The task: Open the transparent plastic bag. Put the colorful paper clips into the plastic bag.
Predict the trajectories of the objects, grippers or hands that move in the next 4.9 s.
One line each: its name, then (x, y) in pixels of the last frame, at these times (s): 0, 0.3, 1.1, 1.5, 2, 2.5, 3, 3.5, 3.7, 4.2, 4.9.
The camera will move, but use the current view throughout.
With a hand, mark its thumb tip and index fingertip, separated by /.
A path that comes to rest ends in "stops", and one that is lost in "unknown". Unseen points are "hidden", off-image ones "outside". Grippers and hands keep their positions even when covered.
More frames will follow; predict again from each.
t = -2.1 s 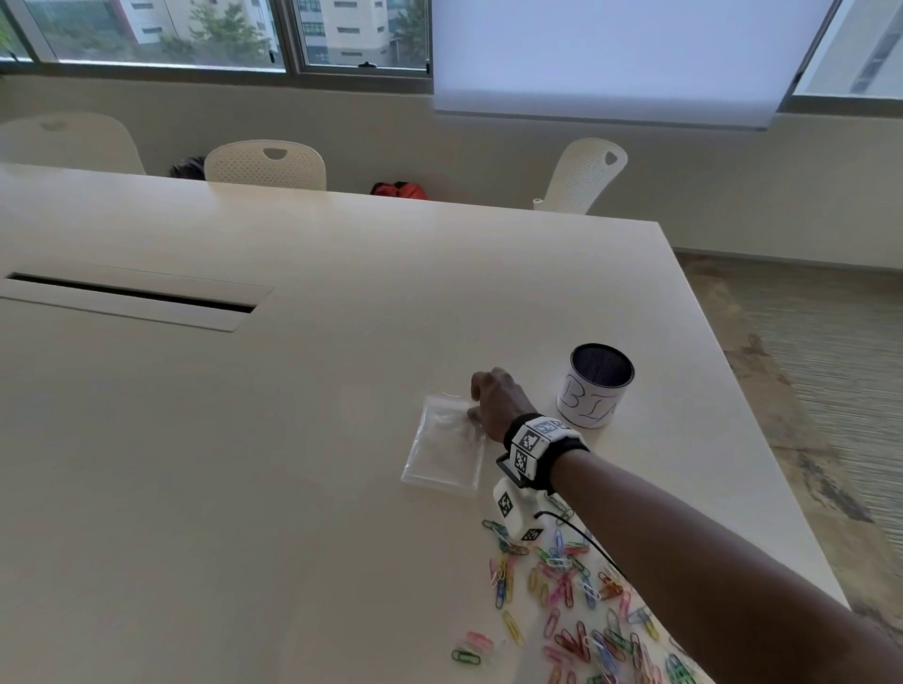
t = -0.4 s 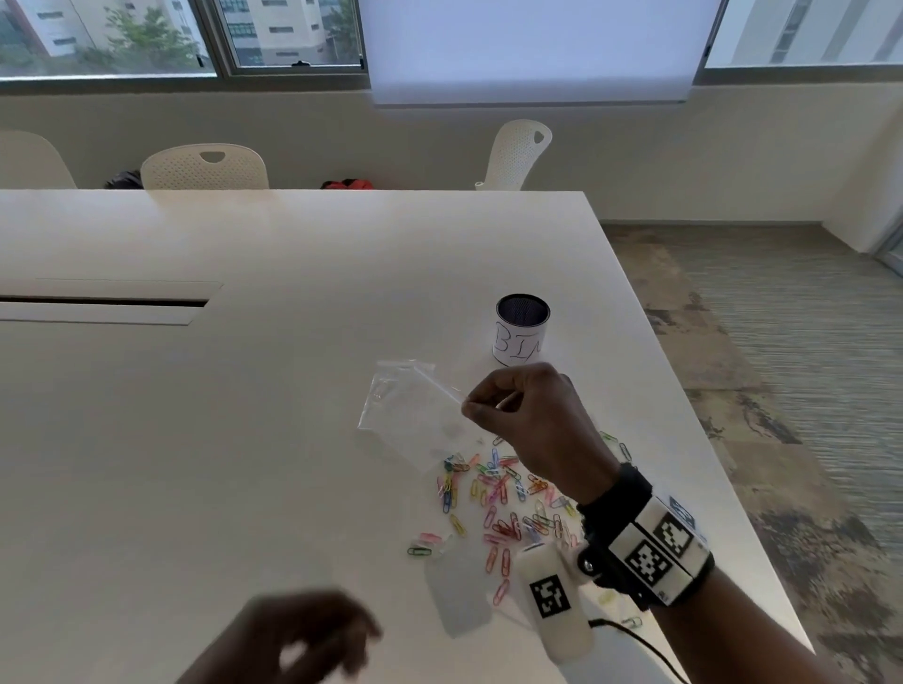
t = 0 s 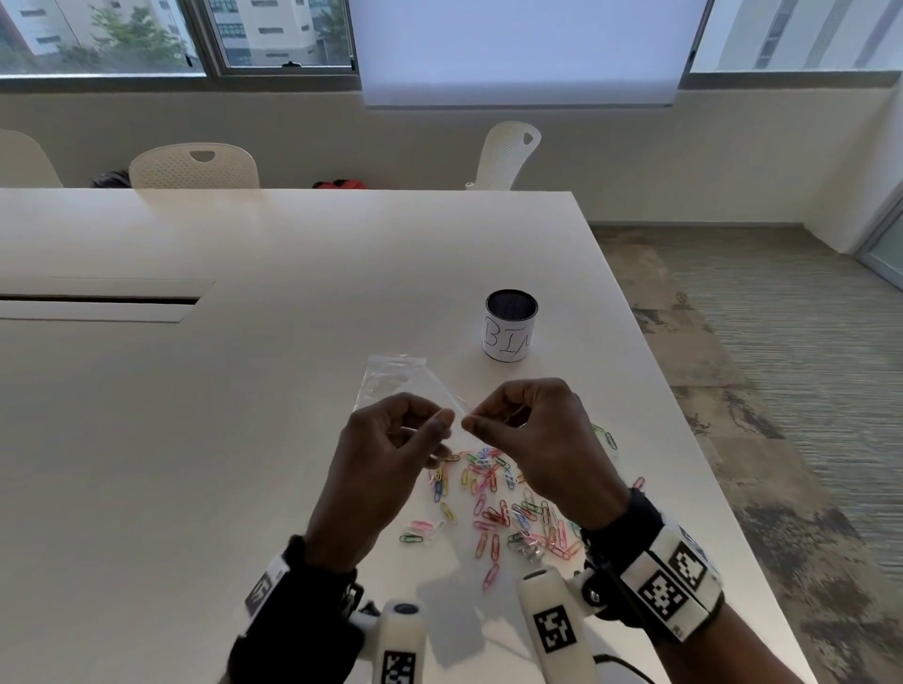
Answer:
transparent plastic zip bag: (430, 405) (450, 390) (462, 381) (476, 388) (482, 380) (485, 376) (481, 382) (482, 397) (460, 402) (422, 417) (419, 434)
left hand: (448, 417)/(448, 423) (469, 414)/(472, 420) (483, 407)/(485, 407) (480, 396)/(478, 398) (489, 396)/(485, 387) (475, 384)/(468, 372) (467, 388)/(460, 369) (501, 454)/(463, 345) (495, 462)/(465, 348) (449, 453)/(433, 392) (441, 470)/(425, 408)
right hand: (464, 421)/(475, 424) (468, 433)/(485, 437) (488, 415)/(482, 418) (501, 403)/(505, 408) (489, 381)/(490, 379) (482, 391)/(505, 372) (496, 393)/(519, 372) (501, 380)/(507, 379) (479, 389)/(484, 386) (500, 378)/(505, 382) (507, 424)/(496, 413)

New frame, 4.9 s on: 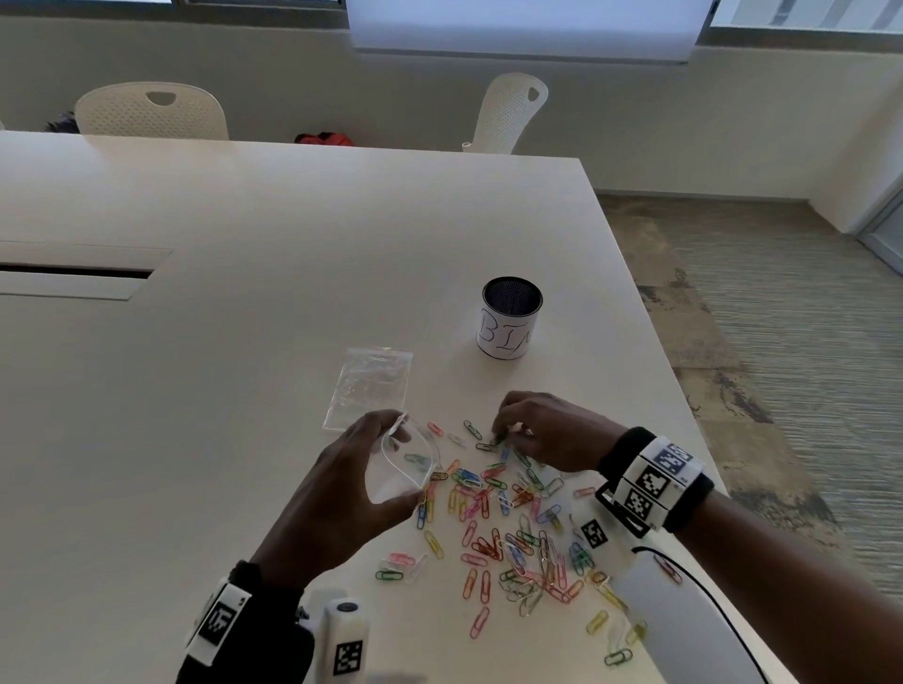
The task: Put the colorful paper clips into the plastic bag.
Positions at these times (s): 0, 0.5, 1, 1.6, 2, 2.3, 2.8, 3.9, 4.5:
transparent plastic zip bag: (401, 460) (408, 461) (406, 463) (414, 464) (411, 471) (394, 463) (374, 459) (384, 461) (397, 462)
bunch of colorful paper clips: (505, 451) (499, 446) (502, 444) (436, 431) (414, 445) hidden hidden hidden hidden
bunch of colorful paper clips: hidden hidden hidden hidden hidden (445, 475) (430, 466) (461, 461) (444, 444)
left hand: (426, 503)/(409, 429) (433, 503)/(416, 432) (432, 503)/(413, 433) (441, 506)/(425, 436) (437, 505)/(420, 444) (420, 499)/(401, 435) (400, 491)/(378, 431) (404, 492)/(386, 432) (420, 496)/(399, 434)
right hand: (504, 440)/(492, 424) (485, 464)/(483, 442) (509, 450)/(511, 447) (437, 447)/(441, 433) (429, 441)/(422, 430) (456, 414)/(447, 408) (418, 491)/(413, 464) (457, 466)/(456, 472) (449, 443)/(446, 433)

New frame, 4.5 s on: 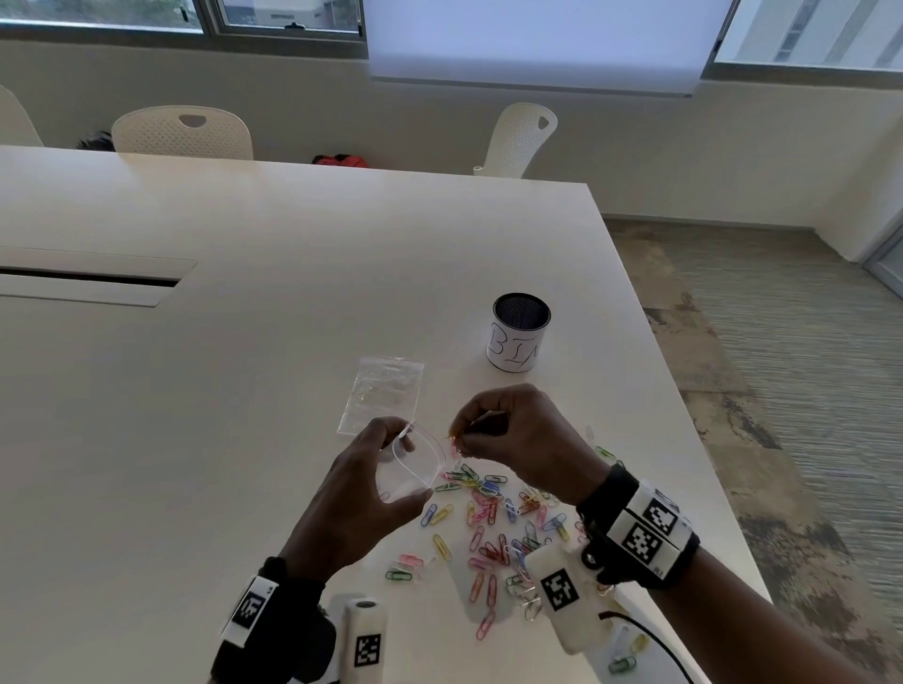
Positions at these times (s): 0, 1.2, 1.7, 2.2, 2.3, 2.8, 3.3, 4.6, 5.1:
transparent plastic zip bag: (409, 464) (408, 458) (408, 461) (407, 460) (408, 460) (410, 461) (410, 462) (407, 463) (380, 458)
bunch of colorful paper clips: hidden (473, 479) (473, 479) (473, 479) (473, 479) (481, 489) (491, 477) (395, 486) hidden
left hand: (430, 498)/(412, 437) (428, 494)/(409, 436) (431, 495)/(410, 435) (430, 496)/(410, 433) (431, 496)/(411, 433) (433, 498)/(414, 434) (430, 496)/(413, 436) (426, 496)/(410, 435) (399, 483)/(383, 424)
right hand: (461, 446)/(457, 437) (492, 402)/(486, 394) (533, 434)/(518, 428) (484, 445)/(448, 436) (478, 467)/(443, 464) (486, 525)/(456, 474) (488, 478)/(481, 478) (443, 430)/(438, 421) (436, 524)/(420, 503)

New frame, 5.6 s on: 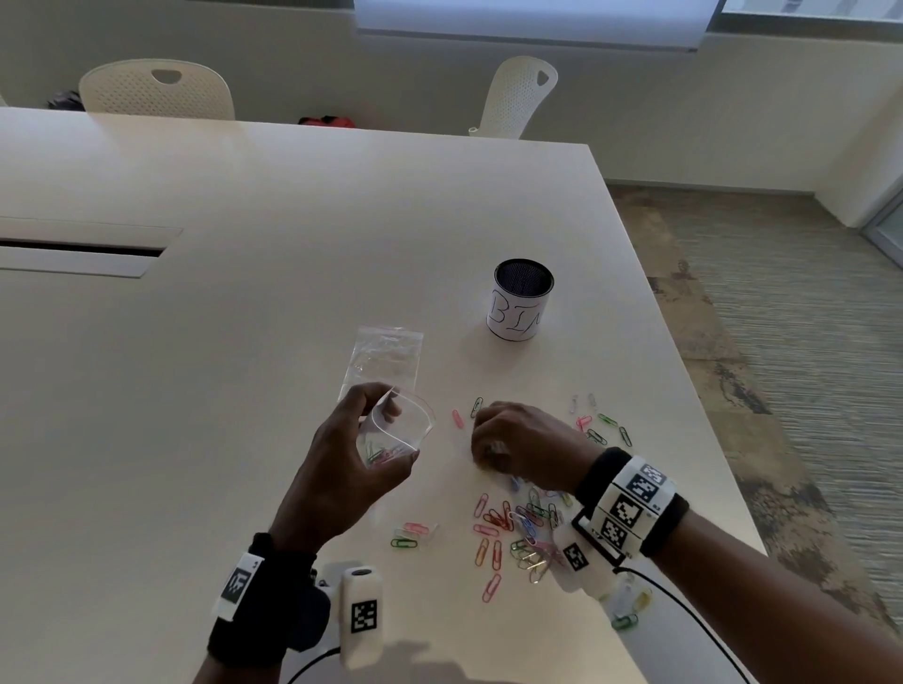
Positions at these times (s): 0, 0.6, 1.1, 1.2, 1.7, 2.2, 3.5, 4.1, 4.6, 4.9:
transparent plastic zip bag: (392, 430) (414, 424) (423, 425) (426, 427) (420, 425) (426, 430) (440, 426) stops
bunch of colorful paper clips: (490, 451) (500, 451) (510, 458) (512, 458) (512, 458) (522, 441) hidden hidden hidden hidden
bunch of colorful paper clips: hidden hidden hidden hidden hidden hidden (588, 433) (590, 435) (579, 442) (563, 453)
left hand: (413, 457)/(396, 401) (432, 451)/(414, 395) (439, 455)/(424, 398) (439, 454)/(425, 399) (439, 454)/(418, 399) (450, 458)/(423, 405) (456, 453)/(438, 402) (468, 459)/(444, 404) (468, 461)/(442, 406) (460, 459)/(441, 405)
right hand: (479, 464)/(479, 466) (500, 420)/(473, 430) (505, 488)/(483, 446) (506, 480)/(489, 451) (509, 457)/(503, 458) (517, 438)/(517, 431) (603, 385)/(592, 382) (604, 425)/(576, 404) (563, 494)/(561, 405) (545, 472)/(540, 443)

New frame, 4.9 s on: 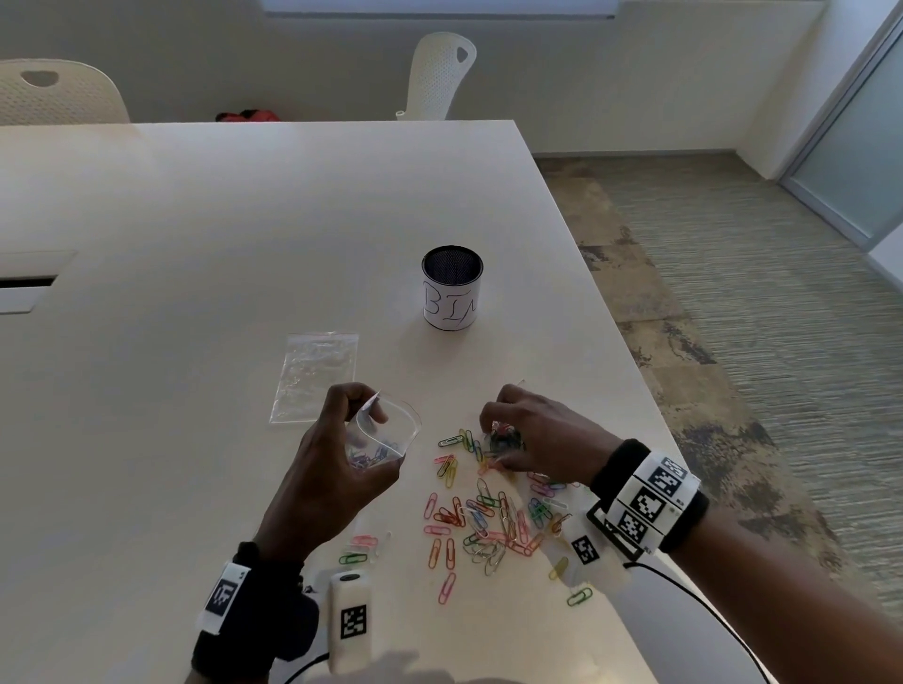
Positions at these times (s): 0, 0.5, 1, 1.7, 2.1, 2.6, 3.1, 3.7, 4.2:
bunch of colorful paper clips: (504, 441) (496, 443) (412, 413) hidden hidden hidden hidden hidden hidden
bunch of colorful paper clips: hidden hidden hidden (467, 449) (467, 449) (465, 449) (449, 462) (466, 465) (480, 456)
right hand: (491, 461)/(484, 433) (496, 445)/(498, 445) (416, 425)/(418, 417) (458, 380)/(450, 377) (548, 378)/(530, 367) (484, 431)/(468, 435) (436, 484)/(432, 460) (467, 476)/(449, 463) (479, 449)/(476, 450)

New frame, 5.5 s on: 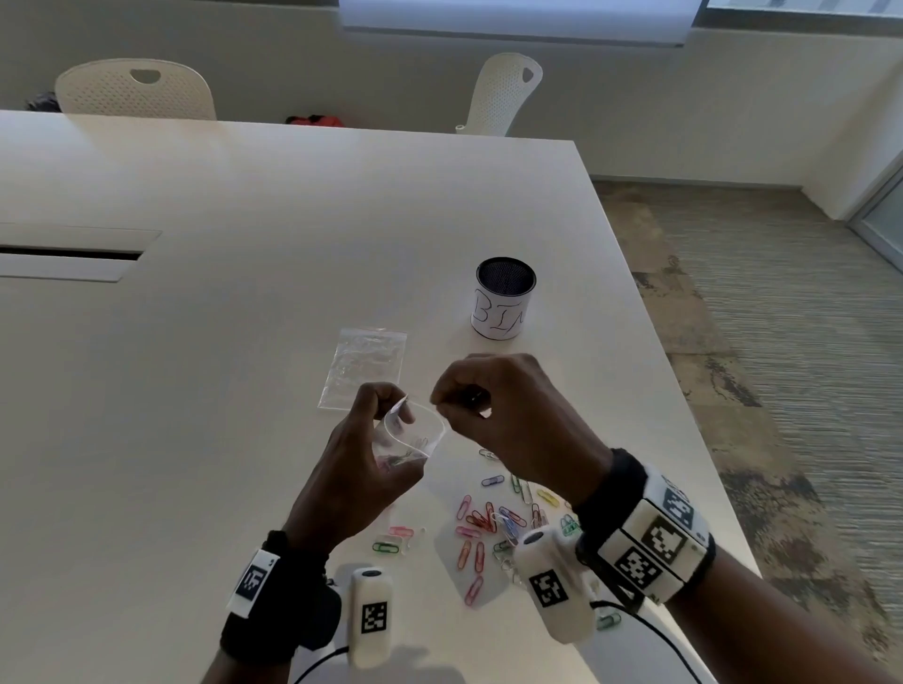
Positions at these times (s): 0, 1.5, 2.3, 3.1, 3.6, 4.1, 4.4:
transparent plastic zip bag: (408, 436) (410, 437) (414, 439) (426, 440) stops
bunch of colorful paper clips: hidden hidden (495, 512) (497, 484) (507, 455) (441, 433) hidden
left hand: (425, 464)/(402, 415) (441, 473)/(420, 404) (421, 471)/(413, 413) (433, 473)/(424, 414) stops
right hand: (443, 412)/(436, 406) (424, 459)/(422, 449) (491, 509)/(470, 491) (495, 480)/(486, 484) (503, 444)/(500, 435) (441, 411)/(436, 401) (440, 417)/(430, 407)

